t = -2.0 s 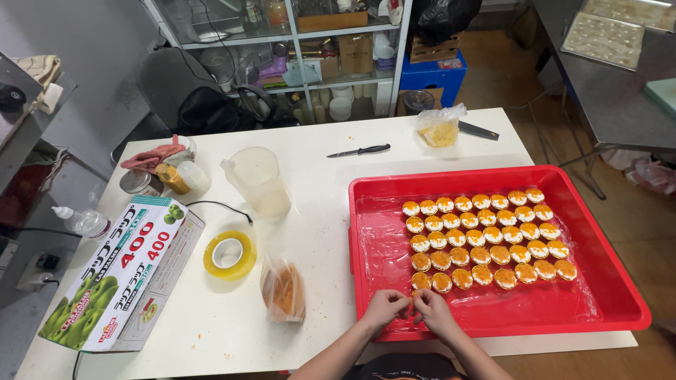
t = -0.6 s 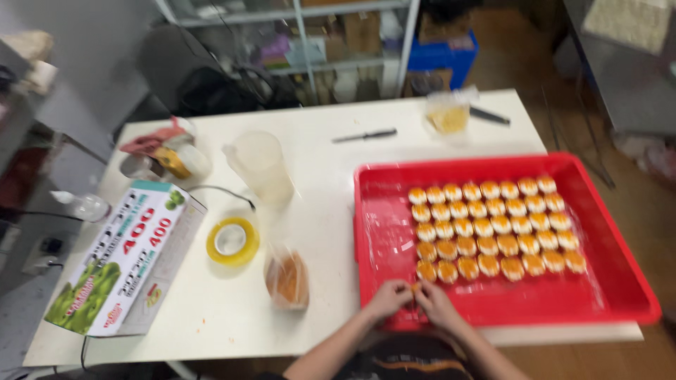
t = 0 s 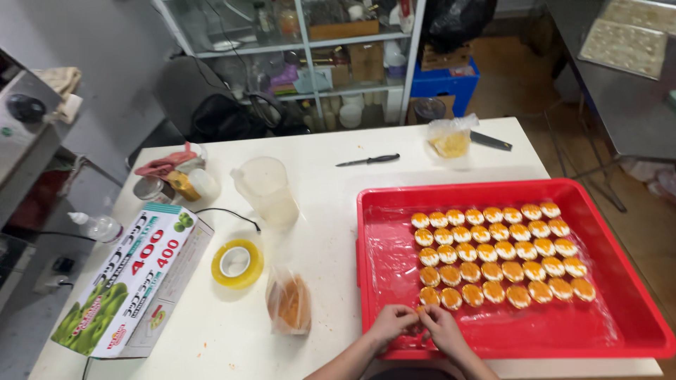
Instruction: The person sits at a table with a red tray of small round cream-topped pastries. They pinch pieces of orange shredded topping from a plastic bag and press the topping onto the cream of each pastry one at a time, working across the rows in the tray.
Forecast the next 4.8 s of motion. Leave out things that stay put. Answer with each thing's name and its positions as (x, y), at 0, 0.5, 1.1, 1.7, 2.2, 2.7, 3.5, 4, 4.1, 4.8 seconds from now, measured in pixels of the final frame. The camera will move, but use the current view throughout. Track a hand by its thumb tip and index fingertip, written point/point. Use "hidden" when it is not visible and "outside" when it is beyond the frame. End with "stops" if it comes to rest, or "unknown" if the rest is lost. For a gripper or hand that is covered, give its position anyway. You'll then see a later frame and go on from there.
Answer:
clump of orange shredded topping: (419, 311) (418, 309) (447, 319) (476, 330) (559, 284) (556, 270) (552, 269) (554, 266) (557, 264) hidden
left hand: (422, 311)/(425, 315) (421, 310)/(423, 314) (425, 318)/(427, 320) (468, 332)/(469, 334) (553, 284)/(549, 285) (551, 272)/(542, 270) (545, 272)/(547, 269) (549, 271)/(554, 262) (548, 270)/(555, 257) (403, 304)/(396, 288)
right hand: (414, 304)/(410, 313) (411, 300)/(408, 306) (422, 314)/(420, 311) (478, 331)/(477, 329) (563, 281)/(558, 280) (560, 268)/(560, 266) (560, 272)/(559, 265) (567, 268)/(563, 261) (571, 265)/(565, 257) (525, 299)/(520, 291)

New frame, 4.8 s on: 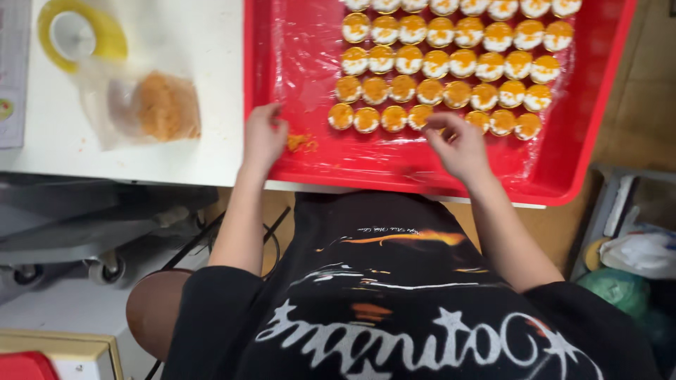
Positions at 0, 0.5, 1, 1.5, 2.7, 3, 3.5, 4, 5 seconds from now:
clump of orange shredded topping: (299, 141) (299, 141) (290, 135) (294, 134) (297, 131) (299, 132) (296, 137) (294, 141) (296, 124)
left hand: (285, 120)/(280, 100) (288, 130)/(286, 133) (284, 138)/(284, 132) (290, 139)/(288, 131) (287, 134)/(286, 133) (291, 138)/(286, 134) (287, 138)/(285, 135) (285, 143)/(289, 135) (289, 128)/(289, 128)
right hand: (427, 132)/(427, 120) (290, 139)/(300, 140) (280, 138)/(283, 133) (283, 136)/(288, 132) (283, 133)/(292, 130) (287, 133)/(294, 130) (292, 125)/(298, 125) (293, 121)/(298, 121) (281, 123)/(282, 125)

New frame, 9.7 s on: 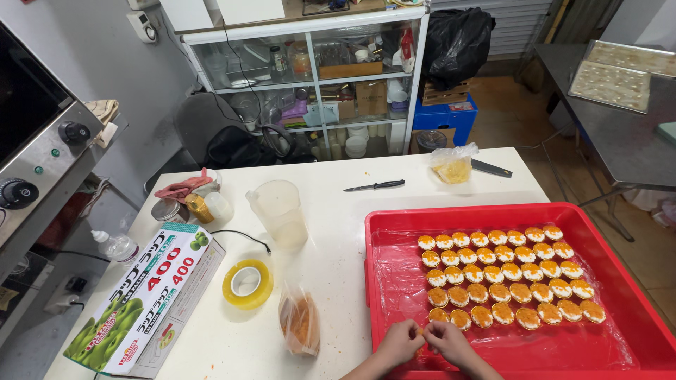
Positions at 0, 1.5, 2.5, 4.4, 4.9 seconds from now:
clump of orange shredded topping: (421, 331) (422, 330) (424, 330) (412, 350) (412, 350)
left hand: (425, 333)/(421, 335) (425, 331)/(421, 333) (427, 331)/(426, 329) (424, 326)/(423, 326) (403, 309)/(399, 322)

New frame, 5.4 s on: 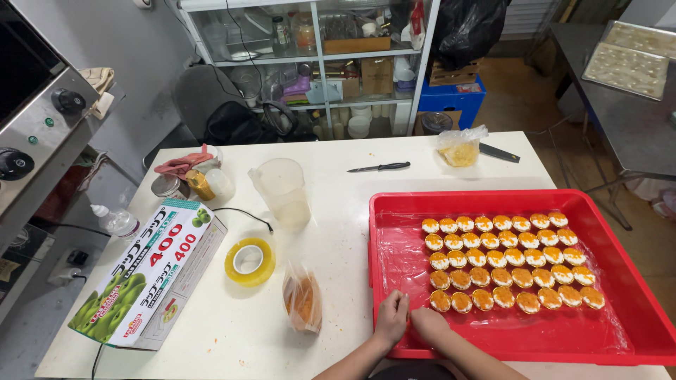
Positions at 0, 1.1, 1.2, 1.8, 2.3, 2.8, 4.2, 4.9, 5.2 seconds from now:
clump of orange shredded topping: hidden (420, 325) (421, 327) (429, 318) stops
left hand: (409, 291)/(406, 304) (430, 328)/(422, 320) (429, 329)/(421, 323) (432, 323)/(430, 312) (432, 322)/(430, 318) (432, 321)/(432, 317) (430, 319)/(427, 318) stops
right hand: (408, 321)/(410, 320) (420, 321)/(418, 322) stops

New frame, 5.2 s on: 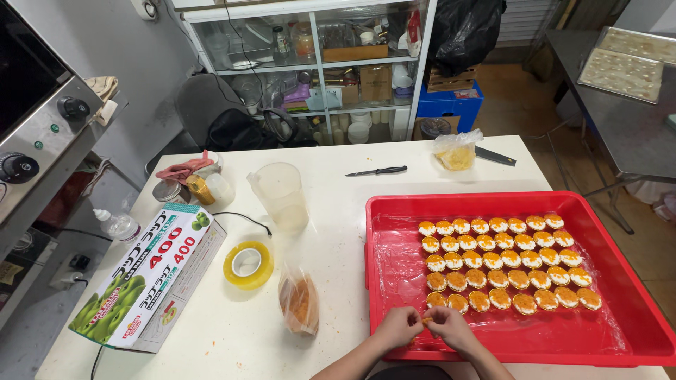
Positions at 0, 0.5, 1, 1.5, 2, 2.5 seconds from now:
clump of orange shredded topping: (426, 320) (426, 319) (424, 323) (425, 317) (437, 326) (508, 317)
left hand: (426, 323)/(423, 323) (427, 321)/(423, 319) (428, 328)/(422, 327) (428, 319)/(424, 320) (436, 326)/(434, 327) (503, 316)/(504, 319)
right hand: (418, 318)/(414, 315) (417, 316)/(414, 313) (413, 322)/(412, 318) (416, 312)/(414, 312) (437, 322)/(433, 322) (512, 317)/(509, 315)

